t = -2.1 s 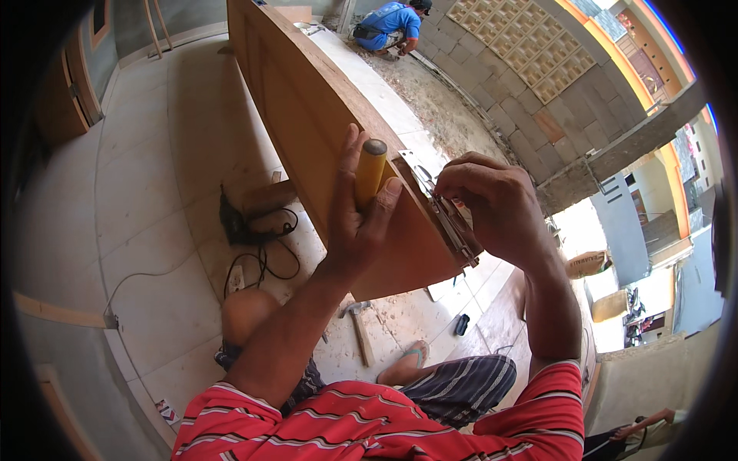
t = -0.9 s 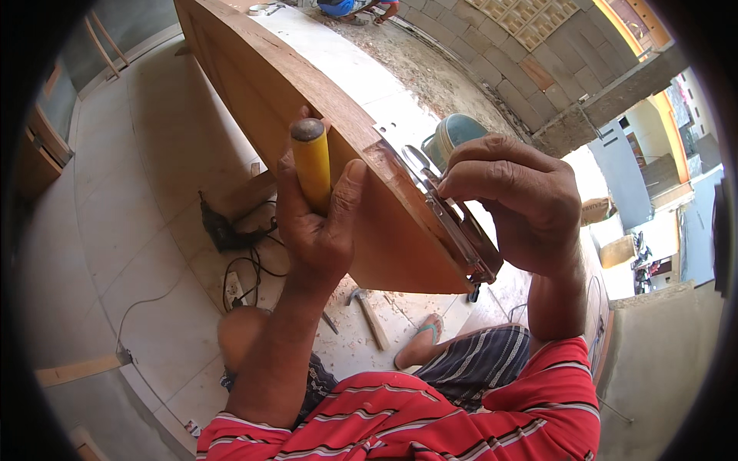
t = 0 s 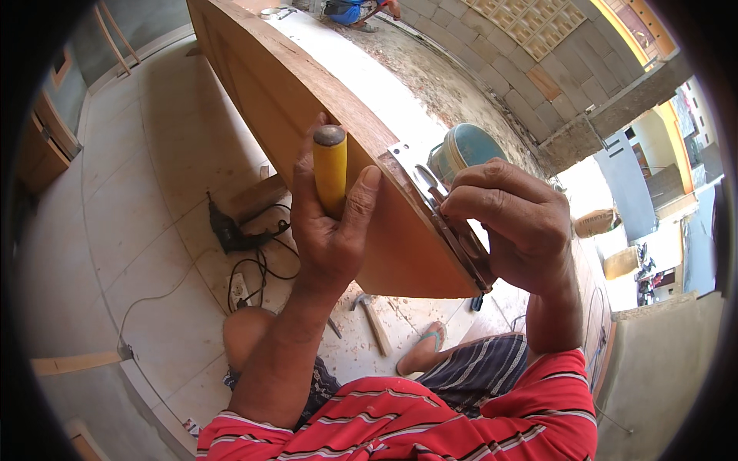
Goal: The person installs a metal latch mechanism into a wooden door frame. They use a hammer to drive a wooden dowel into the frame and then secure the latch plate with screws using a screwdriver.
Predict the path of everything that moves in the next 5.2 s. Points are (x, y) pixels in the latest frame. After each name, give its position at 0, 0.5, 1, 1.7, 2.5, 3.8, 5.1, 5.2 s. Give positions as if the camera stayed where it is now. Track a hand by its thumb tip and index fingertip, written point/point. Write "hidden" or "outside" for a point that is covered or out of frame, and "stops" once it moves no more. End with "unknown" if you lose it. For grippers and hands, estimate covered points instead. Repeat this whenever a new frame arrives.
metal flush bolt latch: (443, 214) (445, 208) (535, 196) (558, 245) (408, 300) (416, 312) stops
yellow-handled chisel: (331, 192) (329, 193) (315, 191) (313, 191) (306, 184) (245, 176) (398, 54) (398, 51)
claw hammer with wooden handle: (374, 322) (374, 322) (374, 322) (374, 322) (374, 322) (381, 311) (453, 257) (456, 254)
left hand: (373, 178)/(327, 125) (370, 178)/(332, 130) (351, 177)/(326, 136) (343, 177)/(318, 133) (342, 176)/(336, 139) (263, 155)/(254, 163) outside/(414, 2) outside/(415, 0)
right hand: (459, 214)/(454, 204) (458, 230)/(450, 208) (470, 235)/(467, 203) (557, 236)/(554, 229) (400, 308)/(407, 302) (370, 315)/(378, 316) (431, 237)/(427, 246) (435, 235)/(430, 243)

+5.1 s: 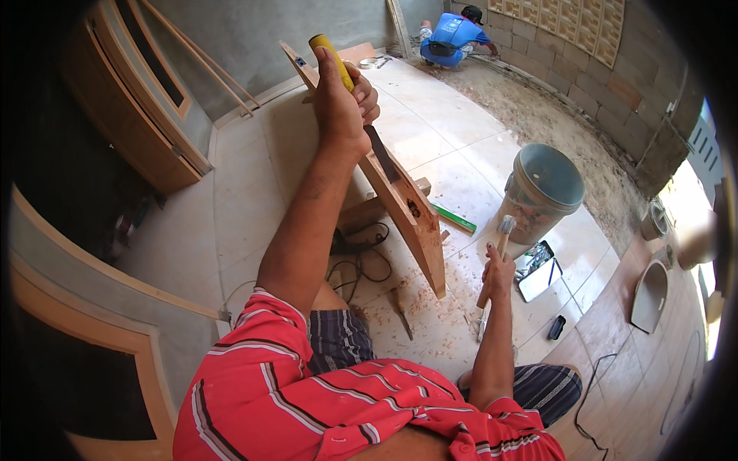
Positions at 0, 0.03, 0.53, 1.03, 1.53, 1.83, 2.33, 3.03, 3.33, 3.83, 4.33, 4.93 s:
yellow-handled chisel: (353, 101) (351, 100) (356, 100) (364, 100) (349, 106) (354, 110) (367, 121) (349, 110) (354, 110) (358, 117) (356, 118) (346, 122)
claw hammer with wooden handle: (498, 256) (498, 251) (513, 129) (354, 13) (298, 2) (320, 27) (310, 8) outside outside (322, 44) (321, 26) (319, 26)
left hand: (317, 49)/(356, 72) (317, 48)/(356, 70) (360, 51)/(359, 74) (379, 56)/(367, 70) (363, 61)/(355, 77) (363, 64)/(352, 84) (362, 75)/(358, 90) (362, 60)/(349, 78) (369, 62)/(356, 77) (370, 68)/(358, 86) (367, 68)/(355, 88) (350, 71)/(345, 92)
right hand: (490, 244)/(490, 255) (491, 241)/(491, 251) (505, 139)/(512, 109) (365, 1)/outside outside/(336, 8) (361, 5)/(350, 14) (342, 7)/(340, 12) outside outside outside/(369, 3) outside/(342, 5) (354, 12)/(354, 21)

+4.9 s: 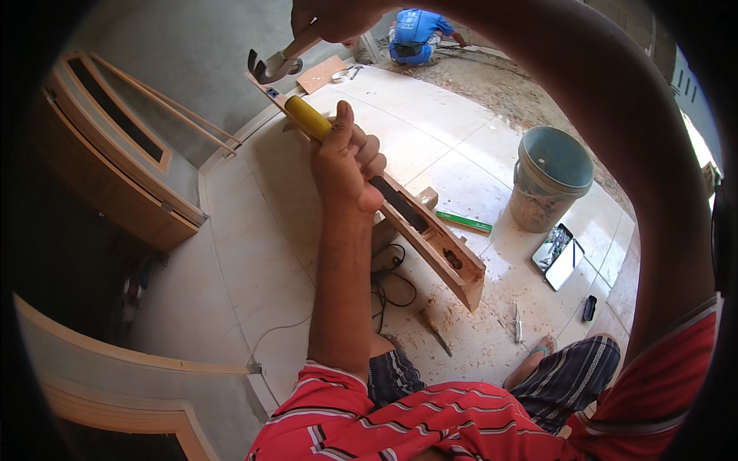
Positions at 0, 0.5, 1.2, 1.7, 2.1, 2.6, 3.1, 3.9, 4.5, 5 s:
yellow-handled chisel: (355, 163) (364, 164) (368, 166) (381, 165) (414, 225) (391, 164) (473, 191) (417, 184) (361, 213) (433, 187)
claw hammer with wooden handle: (295, 48) (266, 21) (308, 69) (446, 52) (590, 192) (602, 230) (599, 240) stops
left hand: (347, 99)/(346, 125) (348, 101)/(348, 130) (353, 109)/(356, 131) (406, 117)/(396, 143) (459, 171)/(435, 180) (408, 59)/(402, 116) (531, 150)/(503, 160) (454, 138)/(434, 157) (292, 152)/(347, 172) (396, 119)/(450, 172)
right hand: (335, 24)/(336, 34) (314, 33)/(316, 34) (348, 86)/(362, 66) (491, 71)/(450, 51) (592, 221)/(586, 187) (601, 254)/(602, 224) (595, 258)/(594, 231) (594, 263)/(592, 236) stops

